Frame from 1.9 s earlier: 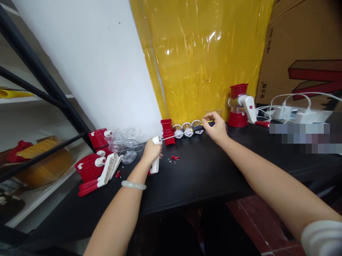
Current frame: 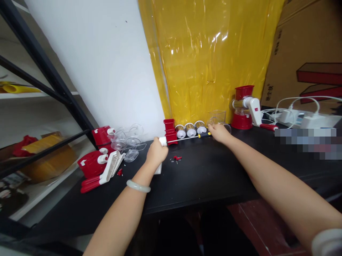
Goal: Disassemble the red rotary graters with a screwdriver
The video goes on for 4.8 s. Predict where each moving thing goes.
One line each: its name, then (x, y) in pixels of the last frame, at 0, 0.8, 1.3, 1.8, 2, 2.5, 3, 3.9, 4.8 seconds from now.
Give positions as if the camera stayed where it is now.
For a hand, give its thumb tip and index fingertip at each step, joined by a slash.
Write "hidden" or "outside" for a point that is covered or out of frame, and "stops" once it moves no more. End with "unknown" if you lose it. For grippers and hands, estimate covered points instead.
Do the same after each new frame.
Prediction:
black and yellow screwdriver: (196, 137) (195, 131) (194, 132) (195, 130) (195, 130) (194, 128) (193, 131) (195, 132) (194, 136)
white crank handle with red grip: (159, 161) (159, 160) (157, 156) (155, 140) (155, 141) (154, 139) (154, 140) (157, 161) (157, 161)
left hand: (165, 149)/(164, 144) (164, 148)/(162, 144) (161, 144)/(158, 137) (161, 134)/(152, 131) (161, 134)/(152, 131) (160, 136)/(151, 131) (158, 139)/(152, 131) (165, 150)/(162, 143) (164, 150)/(162, 144)
right hand: (207, 125)/(211, 136) (203, 124)/(208, 132) (206, 118)/(207, 128) (212, 117)/(212, 125) (212, 117)/(213, 125) (208, 119)/(210, 117) (208, 117)/(211, 128) (205, 119)/(205, 123) (203, 121)/(205, 131)

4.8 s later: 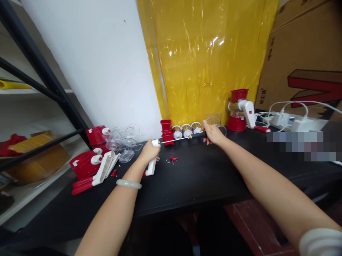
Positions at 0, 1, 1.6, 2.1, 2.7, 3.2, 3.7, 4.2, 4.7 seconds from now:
right hand: (199, 122)/(201, 132) (203, 123)/(205, 121) (203, 122)/(205, 123) (206, 120)/(207, 123) (206, 118)/(206, 124) (204, 119)/(205, 124) (203, 119)/(205, 124) (204, 116)/(206, 124) (205, 116)/(206, 124)

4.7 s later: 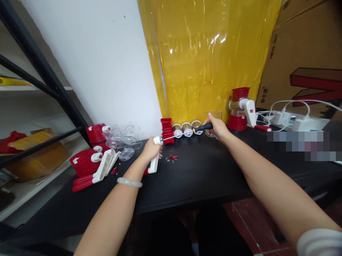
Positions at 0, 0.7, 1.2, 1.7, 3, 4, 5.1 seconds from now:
black and yellow screwdriver: (191, 132) (190, 129) (191, 129) (191, 130) (192, 132) (196, 134) (188, 143)
white crank handle with red grip: (154, 160) (154, 159) (154, 160) (154, 159) (155, 160) (157, 159) (159, 147)
left hand: (163, 148)/(160, 141) (162, 148)/(160, 141) (162, 148)/(160, 141) (161, 146)/(159, 140) (163, 148)/(161, 140) (169, 156)/(170, 147) (159, 133)/(163, 132)
right hand: (205, 115)/(207, 123) (205, 121)/(208, 119) (206, 120)/(207, 120) (204, 122)/(206, 121) (205, 120)/(208, 121) (206, 123)/(208, 123) (199, 145)/(197, 140)

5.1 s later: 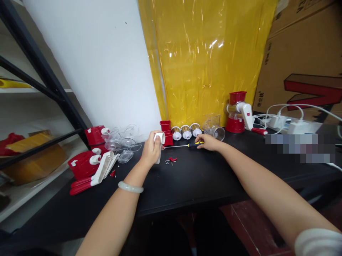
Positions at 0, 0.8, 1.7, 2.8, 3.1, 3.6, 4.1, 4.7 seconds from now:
black and yellow screwdriver: (187, 146) (199, 144) stops
white crank handle with red grip: (158, 149) (163, 154) (163, 154) (153, 163) (155, 162) (160, 159) (159, 162) (159, 162)
white crank arm cover: hidden (176, 148) (176, 146) (176, 149) (177, 148) (177, 147) (177, 146) (141, 146)
left hand: (159, 136)/(162, 134) (179, 148)/(176, 139) (181, 143)/(176, 135) (166, 140)/(164, 149) (164, 156)/(162, 145) (165, 155)/(167, 148) (171, 142)/(171, 138) (145, 154)/(140, 147)
right hand: (198, 148)/(196, 143) (174, 147)/(173, 150) (175, 144)/(177, 147) (180, 139)/(185, 145) (181, 138)/(185, 145) (182, 137)/(186, 143) (182, 138)/(186, 144) (178, 142)/(181, 147)

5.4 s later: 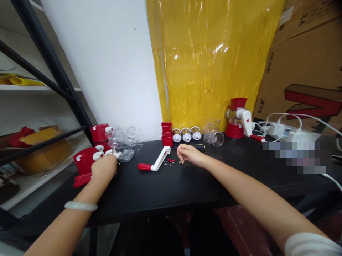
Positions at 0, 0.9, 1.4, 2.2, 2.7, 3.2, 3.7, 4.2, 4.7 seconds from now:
white crank handle with red grip: (159, 161) (161, 159) (165, 149) (165, 152) (166, 153) (165, 152) (165, 151) (166, 152) (168, 153)
white crank arm cover: (115, 156) (111, 173) stops
left hand: (117, 162)/(116, 162) (165, 163)/(162, 156) (165, 154)/(167, 154) (168, 156)/(170, 155) (171, 157)/(170, 156) (170, 155)/(169, 155) (167, 153)/(165, 152) (168, 155)/(166, 154) (172, 158)/(172, 156)
right hand: (175, 150)/(179, 154) (176, 150)/(179, 154) (176, 152)/(173, 151) (171, 151)/(171, 151) (171, 153)/(171, 152) (172, 153)/(170, 153) (175, 159)/(174, 159) (175, 152)/(174, 149) (173, 151)/(173, 146)

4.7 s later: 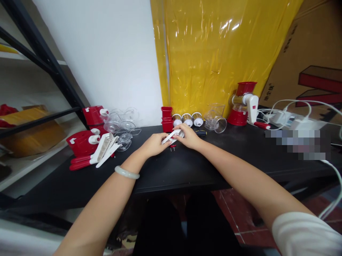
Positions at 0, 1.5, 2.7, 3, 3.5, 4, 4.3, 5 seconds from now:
white crank handle with red grip: (169, 137) (170, 141) (131, 148) (128, 149) (122, 153) stops
clear plastic grater housing: (215, 119) (215, 119) (215, 119) (215, 119) (216, 119) (217, 99) (184, 125) (165, 126)
left hand: (172, 143)/(172, 142) (174, 146)/(176, 142) (137, 147)/(135, 144) (131, 149)/(121, 135) (147, 134)/(138, 127) (159, 133)/(155, 125) (176, 144)/(159, 113) (170, 137)/(155, 118)
right hand: (174, 137)/(173, 131) (174, 141)/(173, 137) (174, 137)/(173, 129) (185, 122)/(184, 117) (207, 123)/(224, 112) (225, 98)/(218, 101) (192, 117)/(183, 123) (188, 130)/(191, 128)

